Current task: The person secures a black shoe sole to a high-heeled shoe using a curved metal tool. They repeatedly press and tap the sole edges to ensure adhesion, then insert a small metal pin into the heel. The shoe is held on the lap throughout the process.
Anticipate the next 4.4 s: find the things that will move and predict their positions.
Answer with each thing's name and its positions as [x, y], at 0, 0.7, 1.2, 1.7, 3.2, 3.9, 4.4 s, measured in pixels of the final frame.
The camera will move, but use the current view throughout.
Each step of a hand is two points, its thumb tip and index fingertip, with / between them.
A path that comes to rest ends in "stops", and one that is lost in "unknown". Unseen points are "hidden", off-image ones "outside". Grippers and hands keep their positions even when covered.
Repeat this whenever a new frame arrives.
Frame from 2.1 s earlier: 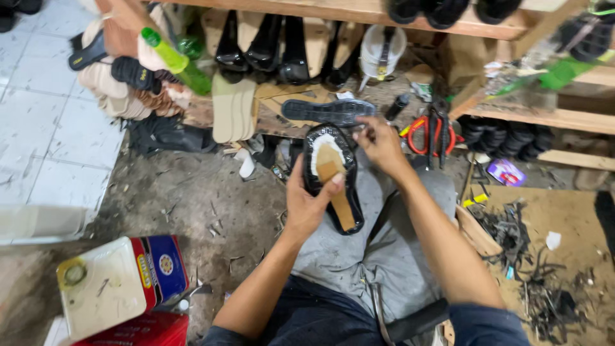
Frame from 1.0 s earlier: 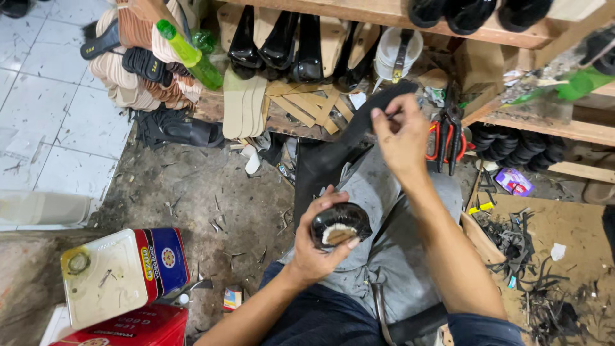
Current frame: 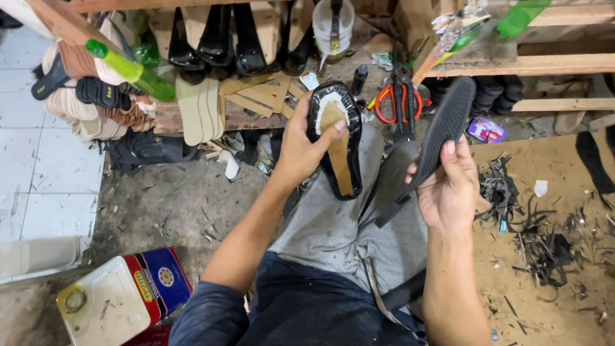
glossy black shoe on wooden last: [337, 140] [345, 145] [348, 148] [348, 149] [357, 181] [350, 190] [328, 180]
black rubber shoe sole: [430, 152] [488, 162] [478, 168] [380, 183] [361, 198] [356, 204] [333, 188]
left hand: [343, 126]/[327, 90] [351, 135]/[340, 106] [355, 138]/[341, 103] [347, 136]/[349, 103] [367, 164]/[367, 135] [357, 165]/[361, 144] [318, 141]/[324, 124]
right hand: [453, 142]/[444, 130] [494, 151]/[457, 122] [485, 152]/[468, 153] [394, 180]/[398, 172] [377, 190]/[378, 183] [367, 196]/[368, 194] [345, 193]/[349, 202]

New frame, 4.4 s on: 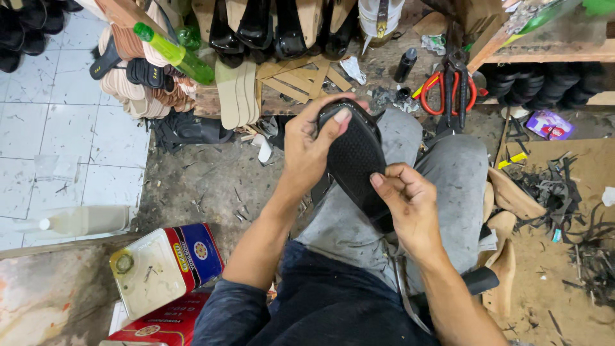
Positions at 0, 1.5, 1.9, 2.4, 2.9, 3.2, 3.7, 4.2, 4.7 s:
glossy black shoe on wooden last: [356, 159] [387, 155] [432, 182] [424, 218] [424, 213] [424, 207] [425, 198] [420, 233] [451, 183]
black rubber shoe sole: [360, 168] [377, 169] [435, 213] [418, 244] [418, 231] [421, 221] [422, 208] [417, 246] [458, 203]
left hand: [347, 115]/[355, 97] [370, 158]/[347, 120] [385, 224]/[370, 192] [416, 227]/[416, 204] [419, 209]/[414, 194] [420, 201]/[414, 187] [424, 190]/[410, 176] [439, 226]/[442, 181] [460, 215]/[475, 162]
right hand: [373, 176]/[377, 186] [410, 197]/[407, 194] [455, 226]/[482, 208] [432, 240]/[458, 216] [440, 219]/[453, 206] [441, 212]/[453, 200] [441, 200]/[470, 180] [434, 242]/[488, 182] [456, 208]/[490, 195]

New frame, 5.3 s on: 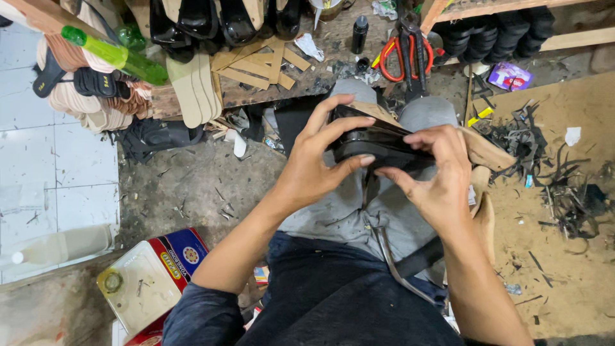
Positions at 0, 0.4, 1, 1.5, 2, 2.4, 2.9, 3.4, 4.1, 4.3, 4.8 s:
glossy black shoe on wooden last: [377, 137] [366, 139] [365, 135] [381, 135] [373, 136] [378, 136] [382, 138] [391, 135] [408, 147] [411, 154] [420, 152]
black rubber shoe sole: [380, 156] [366, 157] [367, 152] [381, 150] [375, 152] [382, 153] [385, 153] [391, 152] [403, 163] [403, 170] [406, 173]
left hand: [372, 164]/[371, 120] [365, 163]/[355, 124] [356, 152]/[342, 126] [375, 155]/[369, 129] [406, 157]/[409, 129] [418, 159]/[425, 131] [423, 158]/[428, 133] [428, 156]/[437, 119] [412, 173]/[420, 134] [422, 183]/[433, 140] [433, 177]/[439, 152]
right hand: [382, 166]/[411, 139] [378, 165]/[389, 153] [382, 157]/[400, 140] [390, 156]/[411, 142] [414, 157]/[431, 144] [430, 157]/[445, 145] [427, 157]/[438, 133] [435, 150]/[444, 125] [414, 171]/[437, 154] [426, 178]/[435, 167] [423, 174]/[440, 169]

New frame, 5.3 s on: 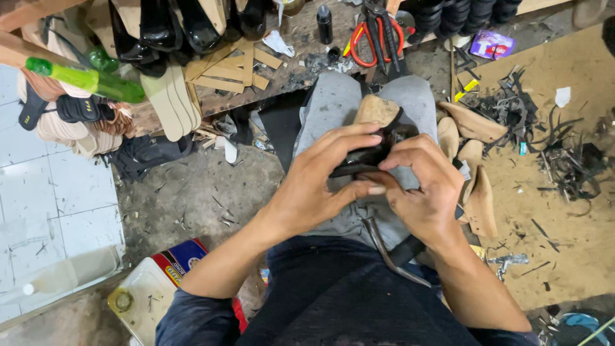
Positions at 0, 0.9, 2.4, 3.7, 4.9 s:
glossy black shoe on wooden last: [373, 147] [363, 136] [356, 123] [358, 125] [346, 129]
black rubber shoe sole: [363, 170] [361, 157] [360, 142] [359, 140] [349, 147]
left hand: [372, 182]/[372, 142] [356, 169]/[348, 130] [352, 154]/[339, 142] [360, 146]/[343, 141] [337, 154]/[330, 144]
right hand: [378, 175]/[388, 162] [364, 161]/[375, 153] [391, 148]/[403, 126] [375, 144]/[378, 113] [364, 151]/[370, 134]

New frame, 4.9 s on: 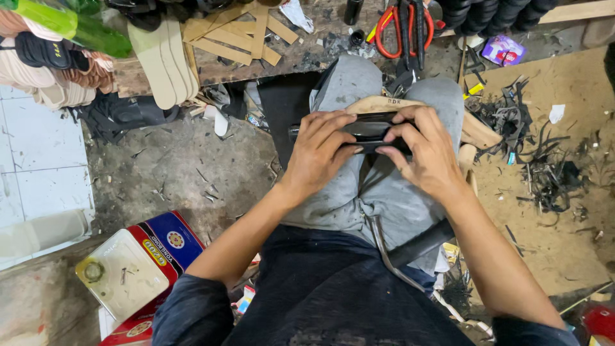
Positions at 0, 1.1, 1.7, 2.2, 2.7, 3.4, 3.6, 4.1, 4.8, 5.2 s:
glossy black shoe on wooden last: [367, 126] [354, 122] [353, 122] [365, 121] [370, 102] [363, 150] [365, 140] [367, 197] [357, 180] [360, 162]
black rubber shoe sole: [367, 146] [352, 147] [349, 146] [361, 141] [368, 122] [365, 155] [367, 143] [388, 199] [377, 180] [379, 159]
curved metal hammer with black handle: [393, 260] [393, 260] [393, 260] [393, 260] [393, 260] [393, 260] [398, 260] [472, 236] [439, 168] [435, 136]
left hand: [353, 151]/[348, 141] [341, 142]/[334, 116] [328, 134]/[329, 110] [321, 132]/[326, 108] [308, 89]/[314, 80] [354, 81]/[395, 97] [360, 58]/[400, 76] [407, 126]/[419, 144] [369, 93]/[388, 124] [366, 85]/[383, 113]
right hand: [381, 151]/[392, 136] [352, 143]/[359, 112] [356, 147]/[358, 109] [400, 149]/[405, 109] [410, 138]/[410, 98] [405, 220]/[400, 202] [418, 269]/[397, 246] [441, 229]/[453, 217] [410, 160]/[406, 152] [411, 127]/[406, 125]

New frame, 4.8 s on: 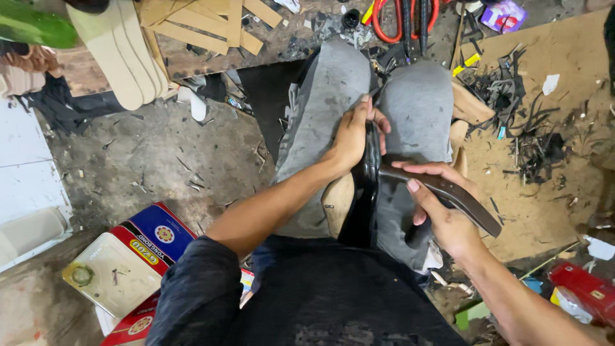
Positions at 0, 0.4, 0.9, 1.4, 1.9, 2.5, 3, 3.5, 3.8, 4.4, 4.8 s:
glossy black shoe on wooden last: [354, 192] [356, 174] [361, 168] [362, 172] [436, 174] [430, 202] [419, 209] [410, 211] [400, 237] [382, 187] [382, 172]
black rubber shoe sole: [374, 192] [376, 171] [381, 165] [383, 165] [475, 181] [465, 232] [453, 249] [438, 257] [420, 242] [405, 196] [406, 180]
curved metal hammer with black handle: [442, 192] [439, 158] [447, 135] [451, 87] [542, 197] [534, 282] [520, 285] [529, 302] [485, 274] [469, 287] [462, 266]
left hand: [366, 98]/[385, 130] [361, 86]/[380, 117] [366, 82]/[387, 118] [369, 85]/[386, 115] [478, 135]/[535, 93] [514, 186]/[532, 187] [502, 213]/[514, 217] [479, 231]/[491, 231] [410, 233]/[401, 202] [399, 209]/[395, 196] [396, 203]/[380, 178]
right hand: [412, 185]/[408, 174] [414, 149]/[408, 141] [416, 126]/[412, 120] [402, 103]/[398, 94] [541, 210]/[537, 181] [509, 272]/[516, 248] [504, 287]/[505, 263] [482, 282]/[491, 264] [455, 282]/[453, 261] [442, 285]/[441, 265] [440, 263]/[437, 246]

